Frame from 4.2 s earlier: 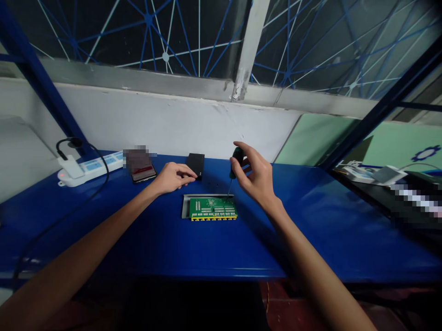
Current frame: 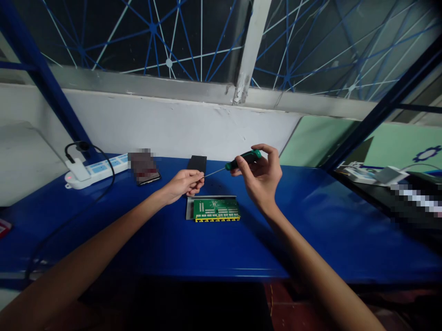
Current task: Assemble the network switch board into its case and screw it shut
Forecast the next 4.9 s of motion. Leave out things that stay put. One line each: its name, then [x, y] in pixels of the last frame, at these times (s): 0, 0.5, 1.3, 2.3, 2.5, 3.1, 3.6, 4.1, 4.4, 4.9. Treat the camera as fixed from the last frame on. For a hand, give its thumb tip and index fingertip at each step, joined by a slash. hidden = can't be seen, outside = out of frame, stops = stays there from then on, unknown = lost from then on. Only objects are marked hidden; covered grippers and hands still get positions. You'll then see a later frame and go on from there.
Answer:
green and black screwdriver: [239, 162] [236, 163] [237, 163] [211, 161] [212, 163] [209, 164] [208, 166] [206, 165] stops
left hand: [206, 174]/[201, 183] [204, 169]/[199, 179] [202, 167]/[205, 180] [205, 195]/[206, 195] [204, 196]/[205, 196] [203, 198]/[203, 199] [205, 197]/[203, 194] [203, 194]/[204, 195] stops
right hand: [238, 159]/[253, 150] [235, 162]/[251, 153] [237, 161]/[251, 152] [206, 158]/[210, 144] [208, 159]/[212, 146] [204, 165]/[207, 150] [202, 168]/[203, 152] [204, 170]/[203, 147] stops

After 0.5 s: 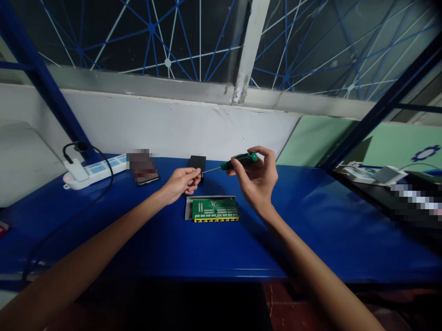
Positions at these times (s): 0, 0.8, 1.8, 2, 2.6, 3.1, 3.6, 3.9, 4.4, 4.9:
green and black screwdriver: [235, 163] [235, 163] [210, 161] [211, 163] [207, 165] stops
left hand: [203, 169]/[198, 180] [200, 167]/[204, 180] [204, 195]/[205, 195] [203, 196]/[204, 196] [202, 198]/[202, 199] [204, 197]/[202, 194] [202, 195]/[202, 196] [204, 197]/[203, 194] [202, 194]/[206, 194] [204, 190]/[200, 190]
right hand: [234, 162]/[249, 153] [235, 162]/[249, 152] [205, 158]/[209, 145] [207, 159]/[210, 146] [202, 165]/[206, 150] [201, 168]/[201, 152] [202, 170]/[201, 147] stops

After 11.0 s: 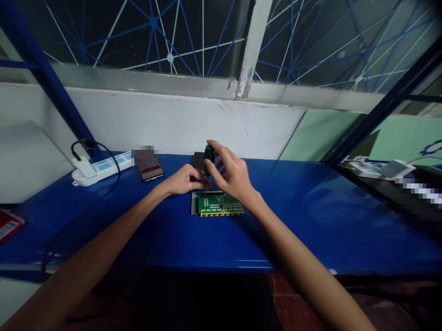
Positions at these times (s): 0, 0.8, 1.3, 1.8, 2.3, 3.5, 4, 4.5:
green and black screwdriver: [209, 160] [211, 160] [210, 160] [211, 161] [253, 146] hidden [254, 177] [254, 177]
switch circuit board in metal base: [218, 203] [218, 203] [218, 203] [218, 203] [218, 205] [234, 161] [262, 148] [242, 159]
left hand: [208, 188]/[210, 189] [209, 187]/[208, 187] [208, 188]/[210, 189] [207, 188]/[209, 191] [214, 202]/[220, 186] [227, 148]/[230, 161] [214, 162]/[202, 158] [200, 145]/[209, 153]
right hand: [210, 162]/[207, 144] [209, 163]/[207, 143] [209, 162]/[208, 143] [204, 163]/[208, 146] [251, 140]/[259, 127] [240, 157]/[239, 171] [265, 144]/[268, 162] [247, 152]/[252, 168]

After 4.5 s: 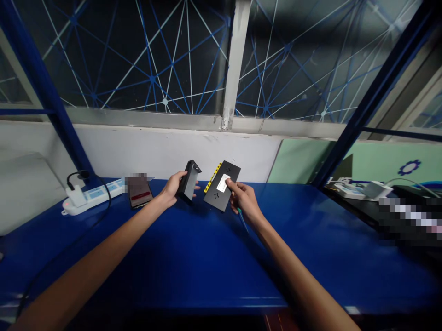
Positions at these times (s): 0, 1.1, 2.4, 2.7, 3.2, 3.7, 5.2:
switch circuit board in metal base: [222, 186] [202, 208] stops
black switch case cover: [189, 180] [195, 209] stops
left hand: [188, 172]/[197, 178] [192, 189]/[207, 194] [193, 190]/[208, 196] [194, 190]/[208, 198] [193, 188]/[206, 193] stops
right hand: [227, 179]/[234, 194] [206, 198]/[217, 211] [204, 200]/[217, 212] [203, 201]/[215, 213] [207, 196]/[217, 210] [206, 198]/[215, 211] [205, 199]/[214, 212]

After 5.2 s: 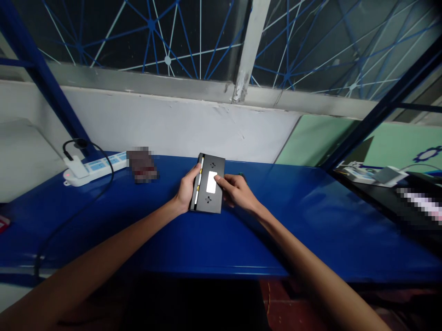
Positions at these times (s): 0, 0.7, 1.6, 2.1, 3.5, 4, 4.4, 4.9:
green and black screwdriver: [242, 178] [242, 178] [242, 178] hidden [244, 184] [248, 172] [248, 166] [247, 167]
switch circuit board in metal base: [210, 184] [209, 183] [210, 180] [217, 176] [194, 182] [183, 193] stops
black switch case cover: [204, 184] [205, 182] [206, 180] [219, 172] [194, 182] [183, 193] stops
left hand: [202, 163]/[215, 166] [202, 163]/[213, 163] [219, 181]/[214, 168] [214, 185]/[222, 162] [198, 194]/[201, 166] [191, 208]/[201, 185] [207, 210]/[206, 188] [211, 208]/[209, 189]
right hand: [215, 175]/[224, 190] [215, 175]/[225, 189] [219, 177]/[225, 190] [207, 186]/[217, 172] [239, 165]/[246, 173] [245, 166]/[250, 175] [246, 164]/[246, 169] [244, 164]/[244, 170]

